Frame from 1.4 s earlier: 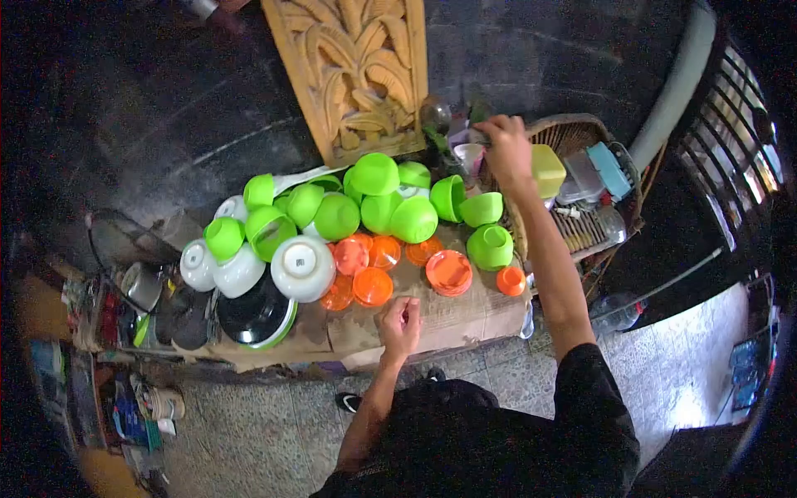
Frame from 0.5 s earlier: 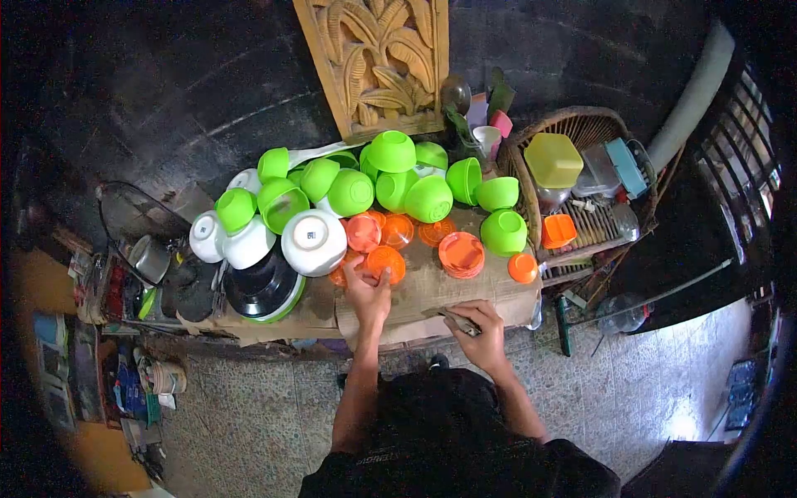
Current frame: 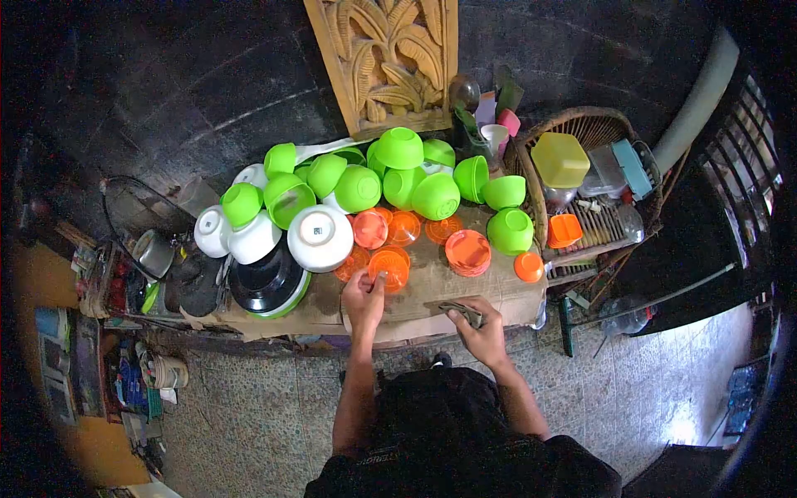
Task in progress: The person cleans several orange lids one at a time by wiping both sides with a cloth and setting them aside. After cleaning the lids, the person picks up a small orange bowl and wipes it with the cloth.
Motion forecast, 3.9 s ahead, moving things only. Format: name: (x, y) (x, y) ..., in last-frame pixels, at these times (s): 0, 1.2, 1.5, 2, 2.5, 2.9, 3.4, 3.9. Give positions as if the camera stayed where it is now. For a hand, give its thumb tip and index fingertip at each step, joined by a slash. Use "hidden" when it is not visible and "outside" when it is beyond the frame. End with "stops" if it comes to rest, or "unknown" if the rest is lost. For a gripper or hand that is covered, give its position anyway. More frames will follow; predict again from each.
gray-green cloth: (463, 312) (410, 291) (415, 273) (429, 293) (440, 276) (403, 299) (433, 278) (417, 303)
translucent orange lid: (389, 269) (414, 269) (416, 290) (412, 280) (422, 294) (420, 274) (414, 290) (407, 276)
left hand: (379, 273)/(375, 271) (397, 281)/(401, 274) (402, 280)/(415, 279) (397, 283)/(410, 280) (407, 284)/(420, 280) (387, 281)/(398, 276) (401, 284)/(411, 279) (390, 276)/(398, 267)
right hand: (452, 314)/(455, 302) (423, 298)/(407, 277) (421, 279)/(415, 263) (439, 307)/(430, 278) (442, 284)/(441, 263) (415, 304)/(404, 282) (434, 292)/(424, 269) (430, 321)/(418, 290)

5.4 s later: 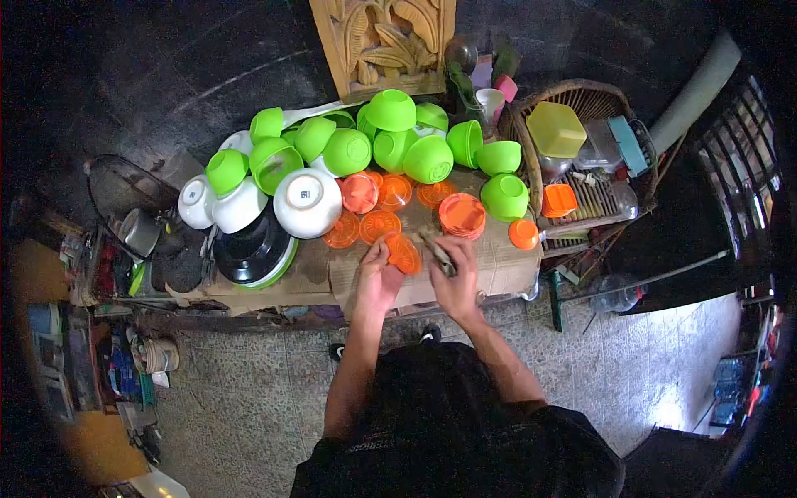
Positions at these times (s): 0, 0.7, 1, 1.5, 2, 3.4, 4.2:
gray-green cloth: (438, 253) (396, 276) (422, 265) (389, 271) (413, 256) (409, 275) (396, 281)
left hand: (381, 244)/(389, 230) (378, 237)/(397, 226) (379, 235)/(400, 227) (371, 238)/(401, 232) (377, 238)/(401, 235) (374, 241)/(398, 233) (370, 241)/(407, 237)
right hand: (431, 260)/(437, 238) (413, 284)/(392, 263) (434, 278)/(419, 253) (397, 284)/(390, 256) (421, 271)/(412, 244) (419, 288)/(408, 262) (406, 294)/(393, 268)

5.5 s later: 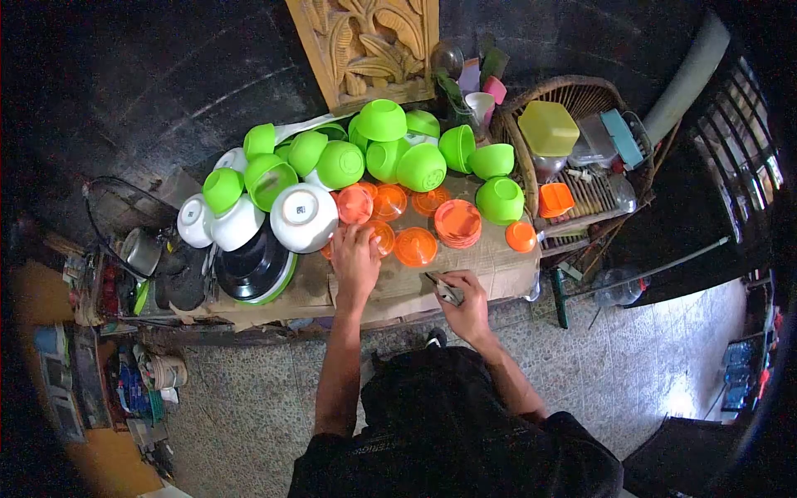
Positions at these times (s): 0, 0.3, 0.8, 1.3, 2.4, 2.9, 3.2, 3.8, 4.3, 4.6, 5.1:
gray-green cloth: (446, 290) (426, 265) (416, 256) (408, 257) (403, 284) (369, 271) (354, 281) (393, 281) (386, 275) stops
translucent orange lid: (380, 238) (371, 240) (370, 259) (392, 266) (380, 262) (374, 287) (365, 262) (371, 266) (374, 258) (377, 253) (370, 263)
left hand: (374, 240)/(371, 227) (366, 241)/(358, 235) (363, 256)/(346, 245) (377, 261)/(385, 247) (350, 264)/(373, 251) (361, 267)/(377, 258) (330, 267)/(366, 260) (343, 262)/(363, 251) (357, 258)/(368, 250) (358, 258)/(372, 253) (349, 262)/(367, 248)
right hand: (439, 294)/(441, 275) (424, 273)/(423, 252) (410, 265)/(412, 244) (412, 269)/(409, 245) (403, 296)/(393, 265) (379, 282)/(374, 253) (364, 299)/(353, 274) (399, 297)/(386, 265) (402, 290)/(380, 264) (397, 284)/(374, 259) (393, 290)/(381, 257)

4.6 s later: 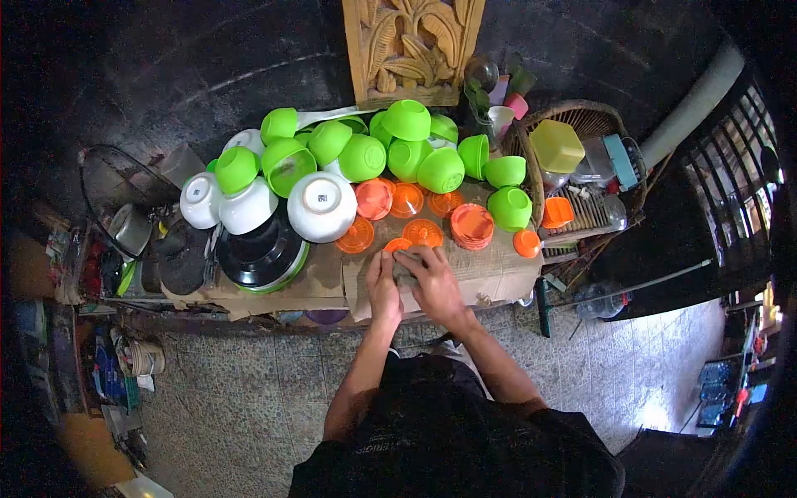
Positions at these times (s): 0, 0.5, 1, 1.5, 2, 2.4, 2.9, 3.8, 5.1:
gray-green cloth: (403, 269) (409, 267) (414, 273) (396, 275) (418, 259) (405, 278) (421, 291) (423, 269) (410, 265)
translucent orange lid: (398, 248) (392, 257) (388, 253) (399, 250) (400, 267) (385, 259) (394, 273) (401, 272) (395, 268)
left hand: (380, 251)/(393, 247) (372, 254)/(390, 242) (370, 257)/(384, 246) (378, 259)/(390, 252) (383, 257)/(394, 250) (362, 255)/(375, 245) (379, 259)/(390, 251) (382, 257)/(400, 251) (375, 255)/(396, 243)
right hand: (417, 279)/(399, 253) (414, 284)/(408, 251) (417, 285)/(406, 257) (404, 290)/(391, 269) (427, 277)/(414, 241) (413, 297)/(403, 260) (414, 281)/(417, 262) (426, 279)/(420, 253) (413, 274)/(410, 248)

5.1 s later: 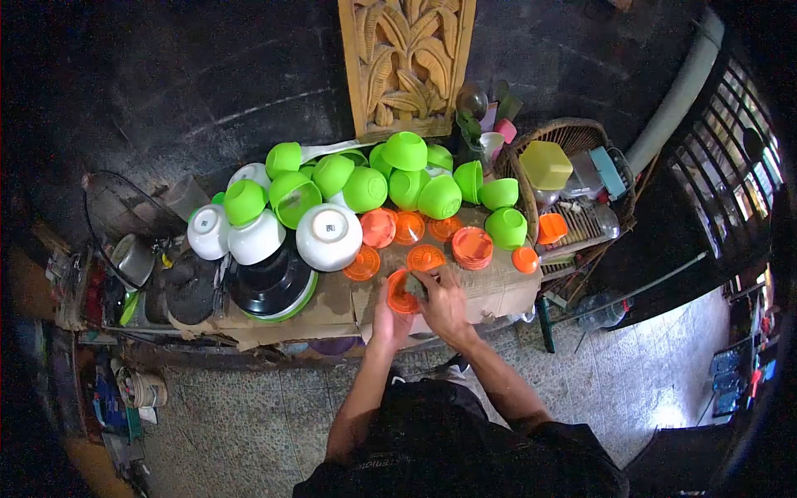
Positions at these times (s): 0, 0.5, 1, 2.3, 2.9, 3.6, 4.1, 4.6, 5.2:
gray-green cloth: (417, 286) (408, 309) (393, 302) (438, 304) (425, 288) (403, 296) (408, 302) (411, 297) (420, 290)
translucent orange lid: (402, 291) (401, 288) (399, 281) (408, 287) (400, 284) (383, 272) (387, 281) (396, 280) (400, 293)
left hand: (383, 280)/(403, 268) (378, 280)/(400, 268) (378, 280)/(401, 267) (413, 283)/(384, 262) (388, 281)/(395, 269) (362, 274)/(373, 263) (366, 281)/(378, 270) (373, 285)/(389, 277) (383, 287)/(397, 278)
right hand: (421, 296)/(417, 270) (413, 318)/(401, 297) (401, 311)/(390, 287) (417, 300)/(422, 293) (431, 302)/(426, 275) (407, 300)/(401, 281) (415, 314)/(401, 287) (404, 298)/(404, 283) (427, 308)/(414, 280)

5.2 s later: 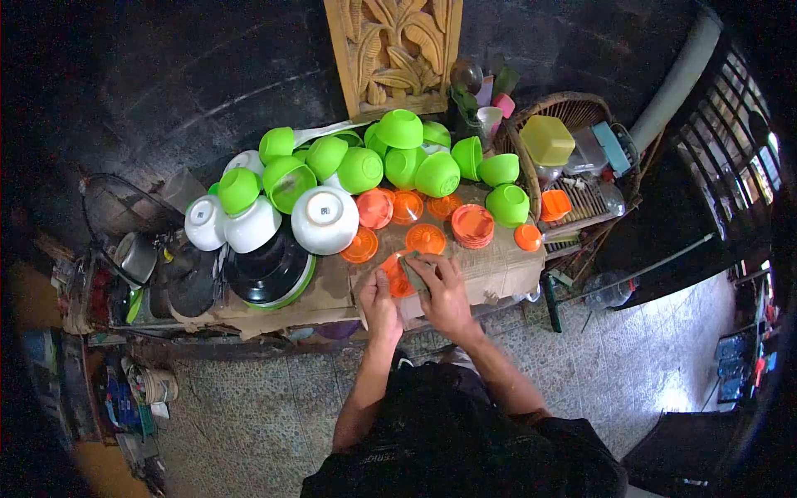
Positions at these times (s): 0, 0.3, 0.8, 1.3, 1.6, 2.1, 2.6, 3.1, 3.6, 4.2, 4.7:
gray-green cloth: (417, 271) (407, 293) (440, 294) (456, 298) (453, 292) (455, 285) (451, 288) (444, 296) (449, 299) (447, 296) (450, 281)
translucent orange lid: (397, 275) (389, 266) (407, 275) (434, 272) (427, 249) (433, 234) stops
translucent orange lid: (360, 244) (360, 244) (360, 244) (360, 244) (360, 244) (360, 244) (360, 244) (362, 242) (373, 250) (387, 260) (423, 262)
left hand: (379, 269)/(395, 260) (365, 268)/(379, 258) (383, 264)/(389, 254) (433, 271)/(427, 261) (426, 252)/(422, 244) (435, 233)/(428, 226) (367, 242)/(358, 237) (363, 239)/(353, 246) (370, 246)/(360, 249) (390, 255)/(379, 255) (409, 254)/(410, 240)
right hand: (425, 290)/(411, 261) (411, 309)/(407, 274) (423, 275)/(426, 271) (446, 267)/(440, 270) (448, 268)/(444, 268) (451, 268)/(449, 269) (445, 271)/(443, 270) (439, 283)/(435, 280) (443, 284)/(439, 281) (442, 278)/(438, 277) (434, 262)/(434, 256)

